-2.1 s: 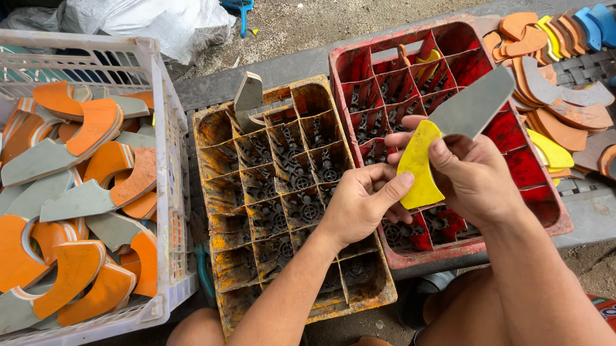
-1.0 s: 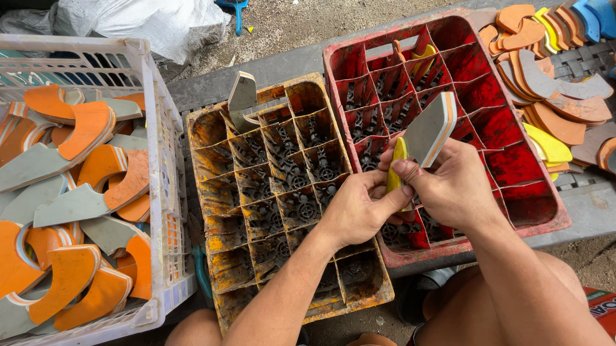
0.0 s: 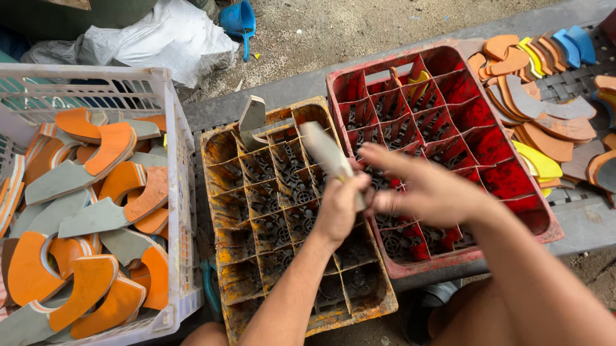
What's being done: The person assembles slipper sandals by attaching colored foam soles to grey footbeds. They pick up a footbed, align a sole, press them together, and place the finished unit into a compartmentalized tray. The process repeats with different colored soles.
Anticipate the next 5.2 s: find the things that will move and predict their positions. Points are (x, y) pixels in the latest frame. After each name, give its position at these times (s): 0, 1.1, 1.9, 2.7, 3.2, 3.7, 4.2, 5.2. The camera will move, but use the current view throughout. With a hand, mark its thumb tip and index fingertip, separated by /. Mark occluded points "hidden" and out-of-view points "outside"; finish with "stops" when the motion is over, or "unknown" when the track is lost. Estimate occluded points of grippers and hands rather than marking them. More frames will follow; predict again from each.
grey foam footbed with yellow end: (332, 163) (325, 138) (333, 141) (362, 163) (375, 177) (371, 150) stops
yellow curved foam sole: (418, 85) hidden hidden (378, 176) (411, 181) (381, 180) stops
left hand: (366, 172)/(363, 167) (332, 154)/(339, 143) (338, 154)/(344, 146) (367, 178)/(384, 170) (380, 192)/(392, 175) (370, 171)/(376, 154) stops
right hand: (378, 202)/(367, 154) (419, 75)/(426, 64) (413, 80)/(422, 72) (377, 155)/(378, 143) (412, 179)/(413, 165) (384, 180)/(386, 155) (382, 179)/(383, 157) (383, 175)/(384, 155)

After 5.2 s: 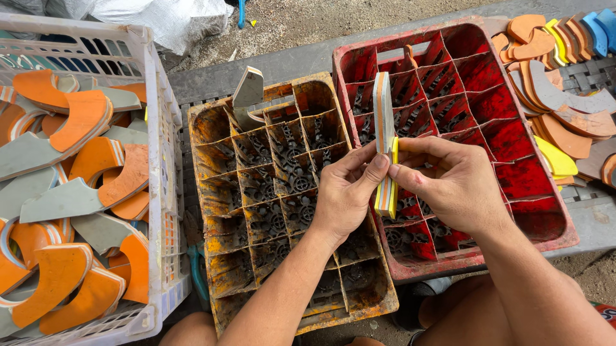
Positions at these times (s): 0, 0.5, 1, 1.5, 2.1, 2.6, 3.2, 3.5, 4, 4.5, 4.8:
grey foam footbed with yellow end: (383, 139) (395, 138) (408, 138) (399, 142) (396, 132) (393, 135) (407, 126) (411, 124) (404, 128) (403, 124) (400, 130)
yellow curved foam sole: (394, 179) (399, 174) (404, 186) (398, 183) (403, 174) (399, 174) (413, 173) (402, 166) (404, 169) (407, 170) (398, 167)
left hand: (384, 161)/(389, 142) (393, 166)/(395, 137) (403, 188)/(401, 137) (398, 190)/(394, 139) (404, 176)/(393, 142) (398, 178)/(390, 143) (408, 196)/(396, 175) (399, 183)/(389, 172) (403, 182)/(395, 176) (411, 189)/(401, 178) (400, 180)/(394, 168)
right hand: (396, 170)/(396, 147) (401, 166)/(400, 141) (408, 167)/(407, 141) (403, 171)/(400, 151) (404, 159)/(396, 144) (398, 163)/(393, 150) (420, 159)/(414, 139) (410, 159)/(417, 140) (418, 148)/(414, 139) (414, 161)/(414, 143) (406, 162)/(415, 151)

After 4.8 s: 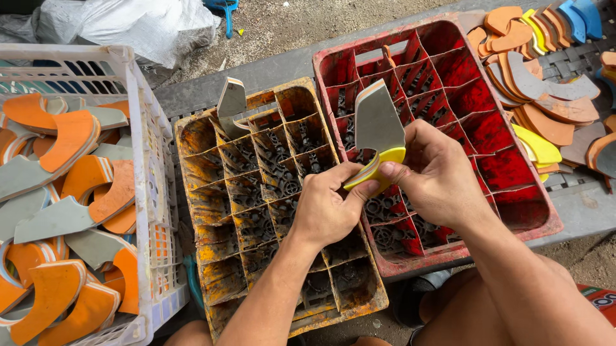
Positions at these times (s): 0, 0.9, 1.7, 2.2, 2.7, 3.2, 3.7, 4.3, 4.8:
grey foam footbed with yellow end: (379, 133) (380, 131) (435, 150) (423, 139) (268, 52) (117, 243) stops
yellow curved foam sole: (381, 168) (382, 178) (421, 192) (414, 190) (261, 106) (130, 291) stops
grey layered foam footbed: (231, 107) (231, 107) (231, 107) (231, 107) (231, 107) (231, 107) (231, 107) (231, 106) (212, 90)
left hand: (378, 182)/(374, 170) (399, 215)/(383, 180) (415, 213)/(392, 222) (427, 214)/(395, 228) (398, 203)/(383, 211) (397, 199)/(377, 217) (391, 196)/(376, 217) (240, 120)/(218, 111) (229, 96)/(210, 91)
right hand: (383, 164)/(391, 152) (392, 160)/(405, 150) (491, 129)/(421, 153) (454, 100)/(419, 140) (261, 19)/(264, 41) (406, 38)/(412, 33) (386, 43)/(403, 42) (396, 55)/(402, 49) (505, 1)/(490, 5)

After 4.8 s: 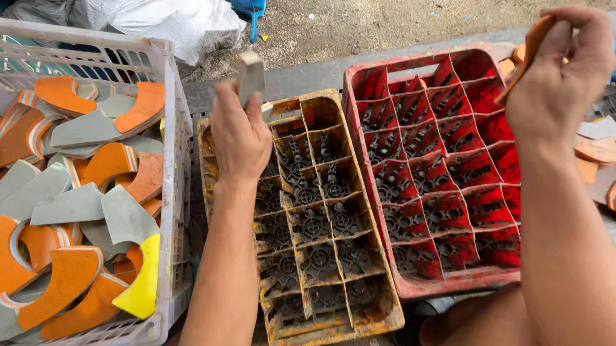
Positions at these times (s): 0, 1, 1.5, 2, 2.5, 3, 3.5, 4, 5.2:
grey layered foam footbed: (249, 85) (362, 172) (378, 169) (383, 173) (382, 174) (405, 168) (425, 161) (421, 162) (420, 177)
orange curved foam sole: (526, 58) (400, 204) (397, 203) (394, 203) (393, 204) (399, 215) (421, 210) (419, 211) (411, 217)
left hand: (264, 93)/(246, 86) (365, 177)/(368, 141) (378, 181)/(386, 148) (382, 182)/(381, 144) (382, 184)/(380, 147) (387, 195)/(396, 143) (420, 212)/(427, 187) (417, 211)/(419, 189) (411, 212)/(416, 196)
right hand: (562, 24)/(546, 27) (396, 201)/(399, 174) (394, 200)/(396, 172) (391, 200)/(394, 173) (389, 199)/(391, 172) (398, 190)/(400, 167) (420, 185)/(423, 162) (414, 186)/(418, 167) (411, 194)/(402, 169)

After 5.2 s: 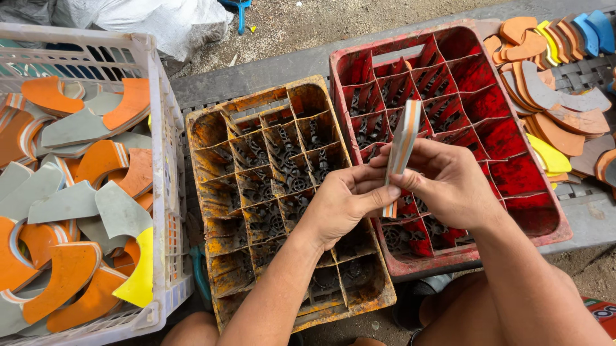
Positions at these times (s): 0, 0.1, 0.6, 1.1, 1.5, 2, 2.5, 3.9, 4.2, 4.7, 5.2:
grey layered foam footbed: (399, 156) (400, 153) (401, 148) (441, 193) (432, 193) (439, 156) outside (593, 87) (500, 115) (468, 119) (441, 123)
orange curved foam sole: (395, 197) (396, 198) (398, 194) (422, 234) (416, 236) (406, 194) (545, 140) (524, 139) (484, 166) (463, 178) (438, 176)
orange curved foam sole: (408, 66) (408, 66) (408, 66) (408, 66) (408, 66) (408, 66) hidden outside (492, 88) (434, 161) (405, 162)
left hand: (395, 192)/(399, 177) (396, 190)/(402, 176) (396, 189)/(405, 179) (392, 177)/(427, 219) (392, 187)/(416, 218) (383, 151)/(389, 162) (398, 58)/(406, 50) outside (476, 106)/(455, 108) (436, 171)/(425, 148) (412, 173)/(401, 153)
right hand: (393, 174)/(384, 151) (392, 169)/(383, 151) (399, 165)/(386, 152) (514, 148)/(424, 182) (493, 144)/(411, 184) (400, 163)/(393, 148) (555, 102)/(566, 97) (530, 100)/(532, 86) (473, 134)/(476, 113) (455, 147)/(440, 132) (427, 150)/(417, 143)

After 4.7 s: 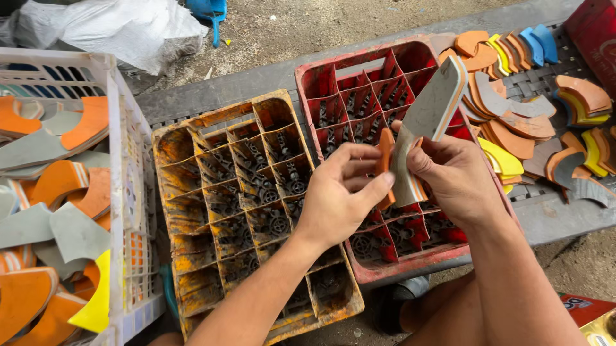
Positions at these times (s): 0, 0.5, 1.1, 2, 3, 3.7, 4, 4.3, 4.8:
grey layered foam footbed: (424, 125) (400, 129) (387, 135) (383, 134) (398, 128) (395, 129) (400, 142) (401, 142) (419, 142)
orange curved foam sole: (422, 183) (400, 181) (385, 187) (382, 187) (382, 184) (379, 183) (385, 179) (384, 183) hidden
orange curved foam sole: (385, 168) (362, 170) (362, 169) (364, 171) (369, 161) (365, 161) (373, 176) (370, 179) (373, 167)
left hand: (392, 177)/(383, 154) (371, 180)/(362, 159) (367, 181)/(365, 161) (366, 180)/(366, 163) (371, 183)/(372, 153) (370, 184)/(369, 157) (364, 183)/(377, 164) (384, 200)/(374, 188) (375, 197)/(358, 164)
right hand: (412, 153)/(400, 138) (387, 155)/(380, 149) (374, 161)/(369, 148) (371, 164)/(368, 148) (374, 155)/(373, 143) (368, 157)/(362, 144) (403, 151)/(389, 132) (415, 149)/(399, 136) (379, 161)/(376, 135)

